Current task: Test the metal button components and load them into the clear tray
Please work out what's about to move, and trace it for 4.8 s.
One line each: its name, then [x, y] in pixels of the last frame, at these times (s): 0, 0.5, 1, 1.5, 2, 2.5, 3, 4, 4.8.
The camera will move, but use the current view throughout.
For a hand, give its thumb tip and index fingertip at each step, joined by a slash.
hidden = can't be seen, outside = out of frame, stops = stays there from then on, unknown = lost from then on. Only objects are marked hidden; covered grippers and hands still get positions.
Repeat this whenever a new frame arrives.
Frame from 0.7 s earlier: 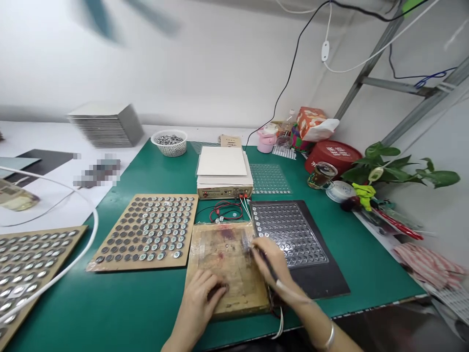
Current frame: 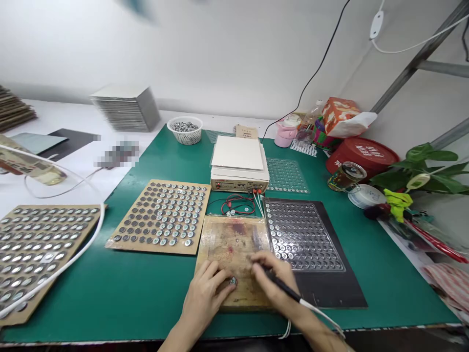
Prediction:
black test probe with white cable: [282, 286] [263, 292] [265, 294] [259, 314] [287, 230] [266, 297] [265, 292] [253, 311] [286, 266]
round metal button: hidden hidden hidden [159, 202] [234, 283] [234, 283] [234, 281] hidden [258, 243]
round metal button: hidden hidden hidden hidden hidden hidden hidden [159, 216] [184, 233]
left hand: [233, 282]/[232, 279] [233, 280]/[233, 280] [158, 205]/[159, 205] [158, 202]/[156, 204] [234, 282]/[230, 287] [233, 281]/[231, 282] [234, 284]/[234, 279] [159, 218]/[157, 220] [187, 236]/[186, 238]
right hand: [256, 260]/[251, 257] [241, 282]/[239, 291] [241, 284]/[239, 290] [242, 289]/[229, 283] [283, 221]/[276, 219] [243, 284]/[238, 290] [241, 283]/[238, 291] [246, 277]/[235, 282] [268, 245]/[262, 241]

